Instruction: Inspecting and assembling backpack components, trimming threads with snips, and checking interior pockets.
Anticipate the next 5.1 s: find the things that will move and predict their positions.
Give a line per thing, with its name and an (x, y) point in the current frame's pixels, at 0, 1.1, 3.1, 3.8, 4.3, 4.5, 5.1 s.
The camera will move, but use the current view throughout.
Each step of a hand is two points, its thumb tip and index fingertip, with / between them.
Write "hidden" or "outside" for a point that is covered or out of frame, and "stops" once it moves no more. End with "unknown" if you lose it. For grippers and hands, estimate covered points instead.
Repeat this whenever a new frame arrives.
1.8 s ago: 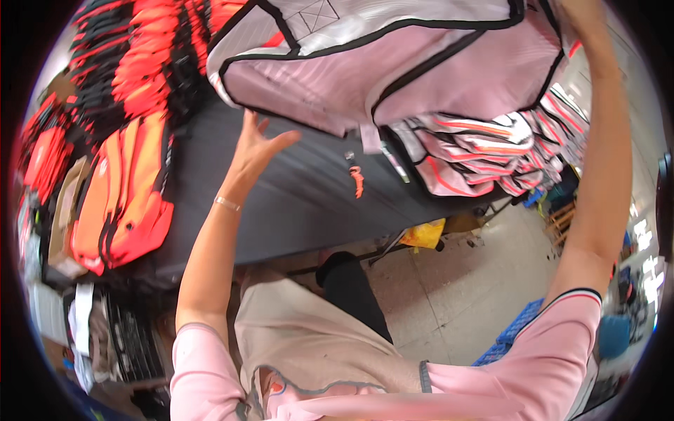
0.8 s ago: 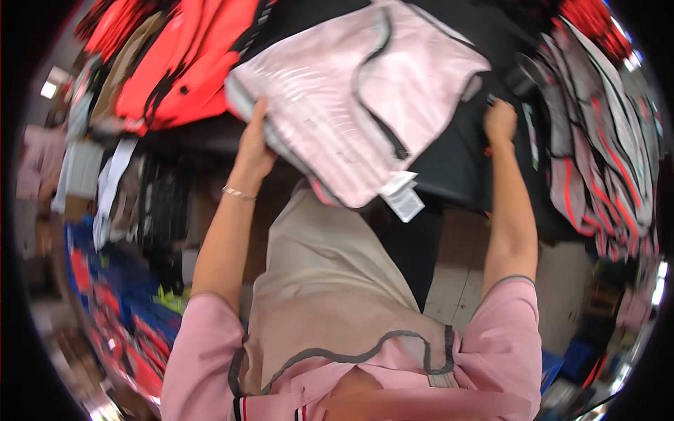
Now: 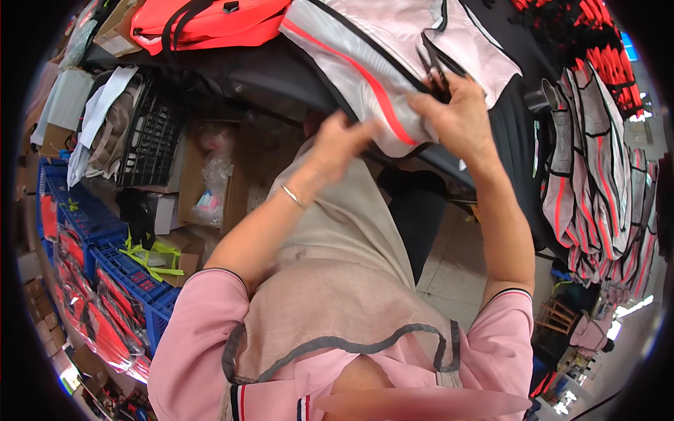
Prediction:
inside-out backpack with pale pink lining: (400, 63) (415, 56) (400, 118) (404, 117) (399, 117) (400, 132) (401, 127)
thread snips with orange cord: (438, 80) (543, 48) (381, 108) (364, 124) (373, 126) (377, 101) (402, 156)
left hand: (379, 123)/(367, 105) (380, 135)/(376, 136) (303, 115)/(310, 101) (329, 130)/(354, 116) (326, 134)/(347, 116) (317, 130)/(336, 118) (350, 147)/(357, 136)
right hand: (413, 97)/(419, 90) (493, 59)/(504, 59) (376, 110)/(378, 105) (367, 136)/(379, 123) (369, 135)/(381, 129) (372, 103)/(380, 101) (390, 158)/(405, 150)

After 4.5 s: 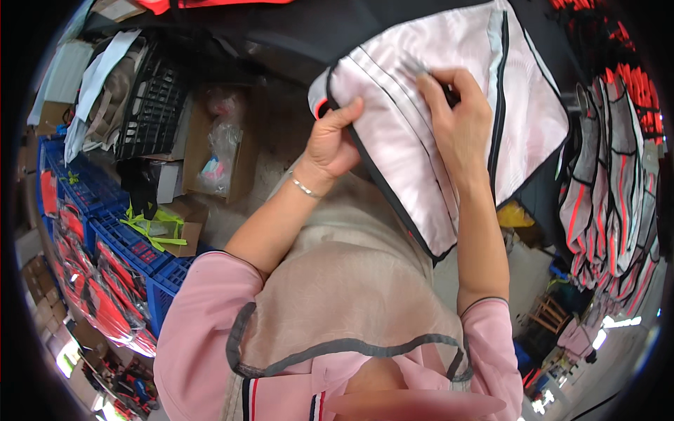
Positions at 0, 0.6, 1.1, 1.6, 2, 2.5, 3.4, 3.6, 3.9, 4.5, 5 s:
thread snips with orange cord: (432, 80) (446, 143) (437, 139) (439, 137) (457, 122) (448, 172) (447, 134) (448, 127) (456, 130) (458, 196) (457, 194)
left hand: (354, 100)/(374, 89) (391, 125)/(394, 112) (394, 125)/(400, 114) (392, 121)/(396, 113) (414, 158)/(408, 134) (426, 156)/(422, 133) (413, 146)/(413, 129) (411, 158)/(406, 140) (424, 187)/(415, 169) (433, 181)/(429, 169) (433, 177)/(428, 164)
right hand: (422, 80)/(430, 80) (434, 143)/(451, 138) (432, 148)/(449, 141) (438, 138)/(450, 136) (453, 132)/(457, 129) (447, 183)/(465, 178) (432, 138)/(448, 131) (438, 124)/(444, 125) (446, 129)/(456, 126) (455, 203)/(472, 199) (456, 200)/(472, 197)

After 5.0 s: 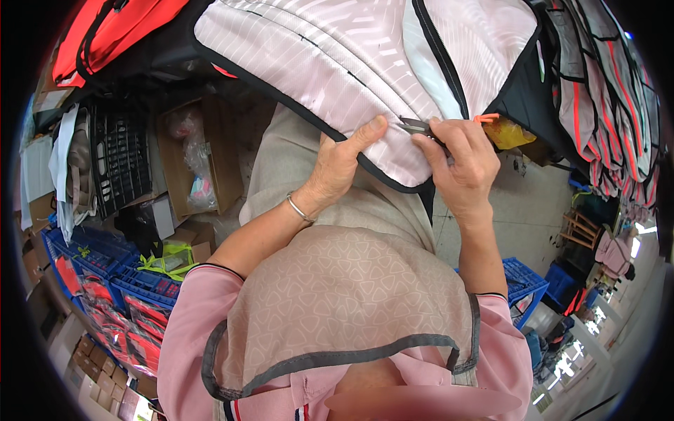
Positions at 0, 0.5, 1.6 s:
inside-out backpack with pale pink lining: (369, 59) (355, 23) (365, 20)
thread snips with orange cord: (423, 128) (512, 98) (528, 70)
left hand: (379, 119)/(379, 107) (313, 109)/(302, 91) (319, 103)/(357, 96)
right hand: (420, 136)/(436, 127) (525, 61)/(522, 61) (221, 100)/(226, 59)

